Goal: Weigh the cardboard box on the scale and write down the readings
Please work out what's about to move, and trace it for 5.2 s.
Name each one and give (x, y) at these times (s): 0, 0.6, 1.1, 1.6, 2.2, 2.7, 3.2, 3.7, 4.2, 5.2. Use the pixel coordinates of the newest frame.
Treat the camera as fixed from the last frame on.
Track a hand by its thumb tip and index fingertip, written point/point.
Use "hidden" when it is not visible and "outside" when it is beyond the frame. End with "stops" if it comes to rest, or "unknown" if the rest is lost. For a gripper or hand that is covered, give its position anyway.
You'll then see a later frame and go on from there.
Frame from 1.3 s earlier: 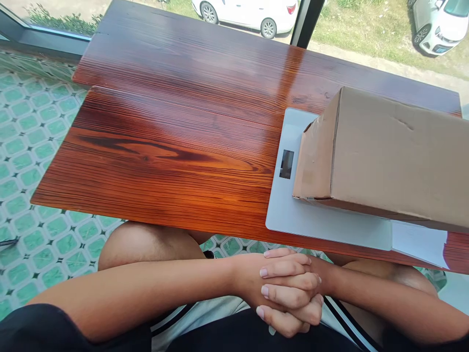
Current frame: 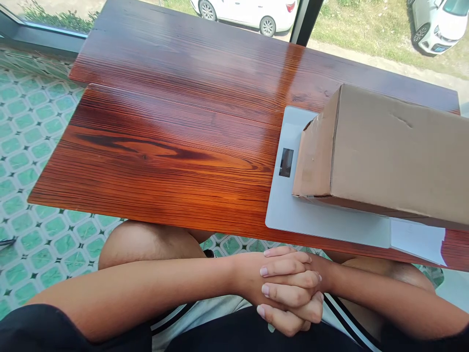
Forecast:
left hand: (268, 245)/(276, 254) (269, 242)/(280, 243) (266, 246)/(269, 256) (265, 249)/(305, 262) (264, 252)/(308, 257) (263, 252)/(306, 262) (266, 252)/(300, 261) (266, 246)/(274, 267) unknown
right hand: (301, 261)/(306, 271) (294, 272)/(298, 276) (297, 260)/(321, 273) (305, 267)/(306, 281) (307, 262)/(307, 275) (304, 264)/(312, 271) (302, 264)/(323, 271) (303, 256)/(319, 264) (299, 261)/(315, 264) (315, 270)/(324, 281)

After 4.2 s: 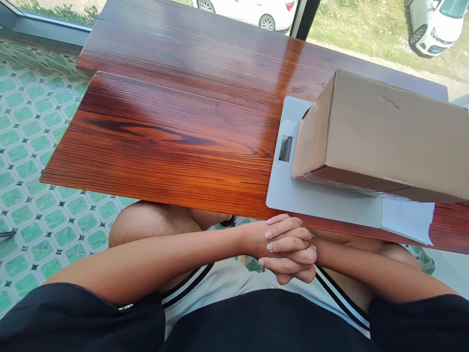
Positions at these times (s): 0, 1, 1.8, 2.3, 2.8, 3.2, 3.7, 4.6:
brown cardboard box: (385, 137) (385, 137) (385, 137) (385, 137) (385, 137) (385, 137) (385, 137) (364, 150)
right hand: (296, 241)/(311, 242) (311, 247)/(319, 255) (294, 229)/(286, 215) (312, 234)/(299, 215) (310, 233)/(294, 209) (351, 241)/(340, 194) outside (468, 154)/(419, 151)

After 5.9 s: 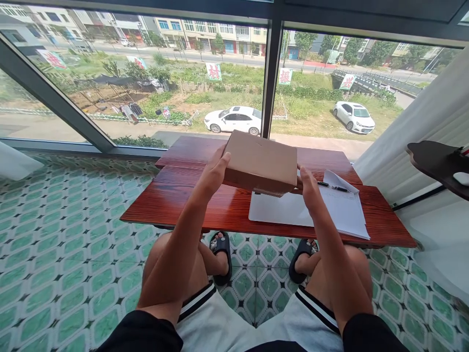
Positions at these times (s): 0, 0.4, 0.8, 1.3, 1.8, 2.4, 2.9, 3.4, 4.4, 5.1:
brown cardboard box: (260, 164) (244, 162) (232, 163) (232, 167) (229, 170) (222, 176) (221, 178) (230, 176) stops
left hand: (229, 153)/(234, 142) (211, 147)/(216, 137) (200, 146)/(204, 138) (205, 151)/(206, 144) (200, 152)/(203, 150) (193, 158)/(193, 162) (196, 159)/(191, 167) (214, 154)/(215, 148) (319, 238)/(327, 232) (344, 242)/(355, 231)
right hand: (302, 166)/(291, 162) (285, 174)/(276, 165) (268, 180)/(264, 167) (262, 183)/(260, 170) (260, 184)/(259, 171) (254, 189)/(251, 173) (249, 193)/(247, 175) (265, 187)/(259, 186) (348, 185)/(345, 187) (344, 191)/(341, 185)

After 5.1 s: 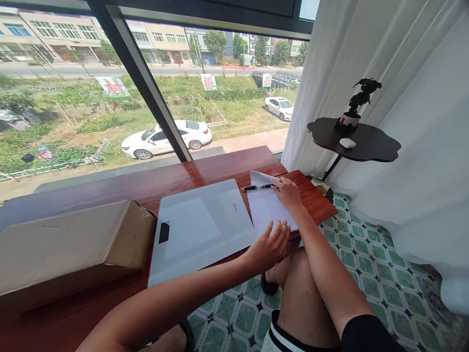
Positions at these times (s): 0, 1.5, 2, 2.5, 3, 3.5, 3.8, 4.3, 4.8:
black pen: (260, 187) (290, 189) (288, 187) (287, 186) (287, 187) (285, 186) (286, 186) (281, 192) (265, 189)
right hand: (273, 187)/(271, 181) (279, 186)/(278, 186) (275, 185)/(280, 192) (274, 186)/(280, 193) (274, 185)/(279, 193) (274, 186)/(279, 194) (274, 185)/(279, 193) (272, 183)/(275, 185) (271, 189)/(268, 184)

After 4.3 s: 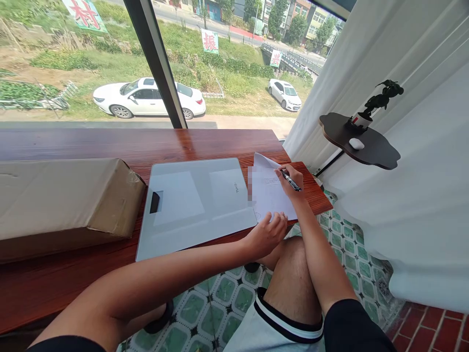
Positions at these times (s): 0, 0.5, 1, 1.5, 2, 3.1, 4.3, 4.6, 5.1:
brown cardboard box: (66, 206) (66, 206) (66, 206) (66, 206) (66, 206) (66, 206) outside outside outside
black pen: (290, 180) (271, 174) (265, 172) (258, 175) stops
left hand: (280, 232)/(287, 218) (280, 231)/(285, 218) (279, 235)/(284, 218) (259, 232)/(268, 218) (152, 206)/(171, 196) outside outside outside outside
right hand: (277, 170)/(279, 172) (273, 176)/(271, 170) (273, 175)/(270, 175) (272, 173)/(271, 167) (259, 170)/(255, 170) (234, 178)/(233, 182) (75, 243)/(103, 188) (63, 245)/(100, 188) (60, 242)/(95, 185)

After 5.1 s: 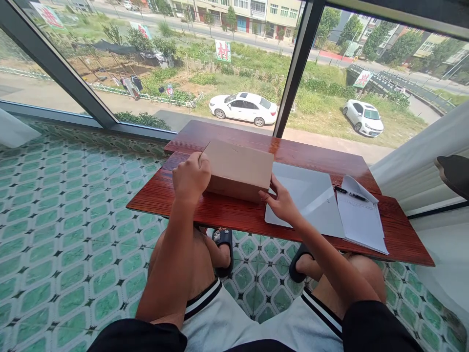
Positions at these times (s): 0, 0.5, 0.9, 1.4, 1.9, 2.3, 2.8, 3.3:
brown cardboard box: (236, 170) (246, 162) (269, 159) (303, 165) (322, 177) (326, 182) stops
left hand: (202, 157)/(206, 159) (208, 153)/(207, 147) (232, 157)/(226, 143) (265, 168)/(266, 152) (286, 181)/(289, 164) (295, 187)/(298, 169) (294, 187)/(297, 170) (284, 178)/(287, 162)
right hand: (259, 190)/(265, 166) (278, 178)/(277, 158) (313, 169)/(304, 160) (351, 167)/(332, 171) (369, 174)/(351, 182) (369, 178)/(354, 187) (368, 179)/(353, 188) (380, 179)/(370, 177)

